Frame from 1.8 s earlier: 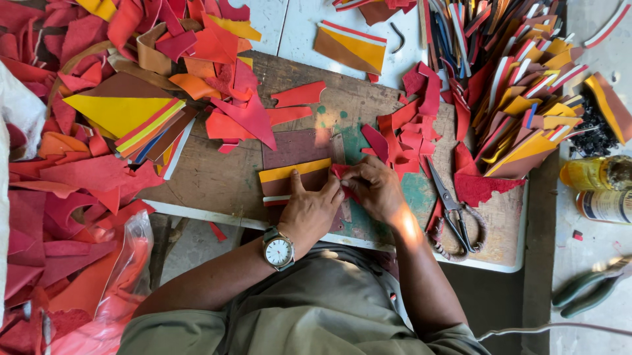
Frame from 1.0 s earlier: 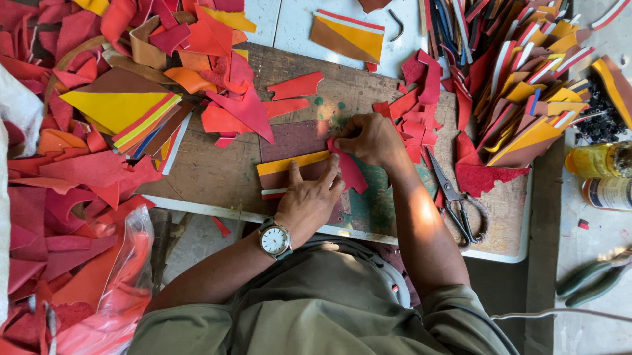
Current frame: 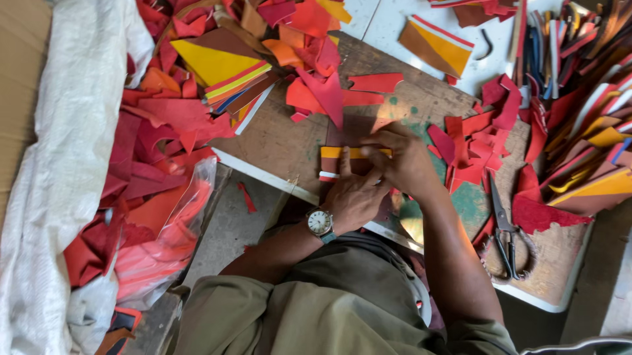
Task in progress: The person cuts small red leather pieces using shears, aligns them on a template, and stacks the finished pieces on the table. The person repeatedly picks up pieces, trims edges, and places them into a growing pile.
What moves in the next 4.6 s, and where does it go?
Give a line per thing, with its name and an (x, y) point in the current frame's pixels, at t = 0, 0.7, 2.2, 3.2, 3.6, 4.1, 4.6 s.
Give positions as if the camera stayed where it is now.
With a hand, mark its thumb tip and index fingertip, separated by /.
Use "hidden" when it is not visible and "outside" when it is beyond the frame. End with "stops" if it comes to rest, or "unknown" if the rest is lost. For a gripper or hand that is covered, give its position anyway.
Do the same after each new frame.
brown leather panel with yellow band and white stripe: (351, 164) (335, 165) (342, 168) stops
small crimson leather scrap: (402, 169) (405, 155) (393, 172) (393, 176) (399, 188) (399, 184) (400, 181)
left hand: (378, 193)/(389, 179) (379, 196)/(381, 189) (375, 191)/(386, 167) (385, 190)/(390, 174) (381, 196)/(386, 187) (383, 197)/(388, 186) (392, 204)/(394, 177)
right hand: (365, 154)/(365, 140) (324, 151)/(326, 144) (400, 188)/(412, 166) (402, 188)/(408, 174) (401, 169)/(406, 161) (399, 160)/(409, 157) (400, 147)/(400, 132)

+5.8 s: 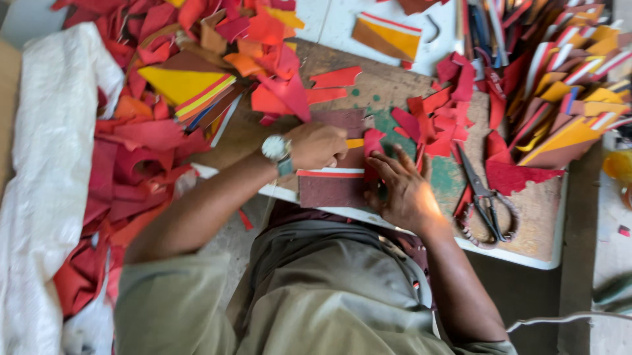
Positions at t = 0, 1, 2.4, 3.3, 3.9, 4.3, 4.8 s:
brown leather panel with yellow band and white stripe: (334, 161) (357, 170) (378, 41) (380, 11) stops
small crimson leather scrap: (372, 153) (386, 162) (404, 52) (413, 23) stops
brown leather panel with yellow triangle and yellow edge: (563, 144) (563, 144) (563, 144) (571, 135) (451, 136) (327, 164) (317, 156)
maroon rectangular template pad: (334, 183) (334, 183) (333, 173) (327, 150) stops
left hand: (333, 162)/(340, 155) (373, 142)/(366, 137) (401, 27)/(412, 9) (370, 65)/(366, 45) (326, 101)/(329, 91) (310, 155)/(311, 143) (294, 140)/(294, 129)
right hand: (368, 193)/(371, 156) (405, 176)/(396, 152) (422, 215)/(392, 194) (538, 152)/(583, 156) (501, 146)/(510, 136) (355, 158)/(360, 137) (345, 208)/(349, 184)

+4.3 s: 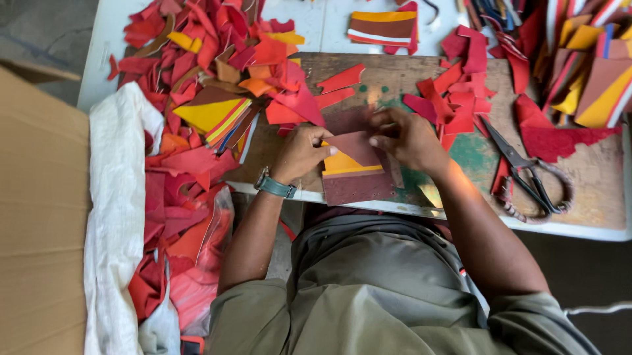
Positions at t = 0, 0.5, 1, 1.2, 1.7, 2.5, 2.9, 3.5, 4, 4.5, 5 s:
brown leather panel with yellow triangle and yellow edge: (352, 156) (339, 152) (334, 160) (334, 159) (339, 157) (347, 153) (340, 153) (347, 154) (338, 155) stops
large dark red jagged leather scrap: (561, 142) (561, 142) (561, 142) (561, 142) (561, 142) (561, 142) (561, 142) (561, 142) (529, 118) (415, 124) (379, 141)
bunch of red leather offcuts: (453, 101) (453, 101) (453, 101) (453, 101) (453, 101) (443, 89) (449, 91) (459, 90) (457, 76) stops
left hand: (335, 149)/(335, 141) (319, 141)/(318, 132) (317, 146)/(317, 139) (318, 148)/(312, 130) (316, 148)/(305, 131) (330, 156)/(319, 132) (329, 156)/(319, 136) (331, 158)/(323, 138) (324, 157)/(314, 138) (328, 159)/(317, 140) (332, 159)/(321, 140)
right hand: (374, 143)/(375, 124) (374, 189)/(373, 167) (373, 190)/(368, 175) (371, 196)/(367, 176) (372, 198)/(372, 175) (449, 111)/(462, 92) (469, 96)/(475, 82) (487, 113)/(495, 94) (551, 135)/(548, 126) (442, 129)/(444, 130) (396, 164)/(408, 149)

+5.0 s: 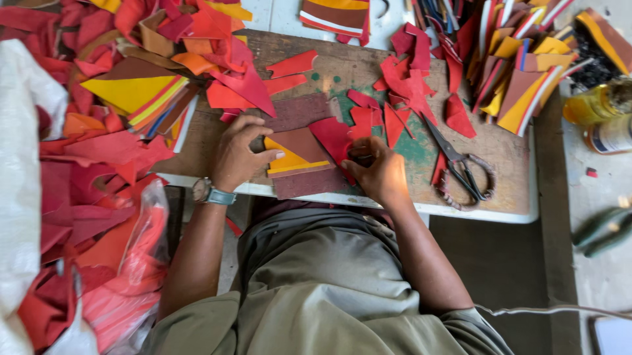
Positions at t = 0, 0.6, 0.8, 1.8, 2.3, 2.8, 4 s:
brown leather panel with yellow triangle and yellow edge: (295, 152) (264, 139) (205, 108) (151, 75) (146, 78) (138, 77) (123, 79)
brown and yellow leather panel with red-white edge: (525, 100) (525, 100) (525, 100) (525, 100) (525, 100) (525, 100) (294, 143)
large dark red jagged leather scrap: (334, 140) (371, 101) (376, 98) (376, 100) (385, 92) (386, 86) (373, 93)
left hand: (281, 156)/(269, 134) (238, 132)/(235, 126) (162, 108)/(158, 104) (130, 78)/(105, 62) (185, 124)/(158, 87) (177, 125)/(147, 86) (269, 135)/(271, 130)
right hand: (348, 163)/(359, 149) (384, 121)/(391, 114) (386, 122)/(392, 114) (383, 124)/(389, 114) (380, 127)/(384, 115) (386, 123)/(390, 111) (301, 141)/(301, 123)

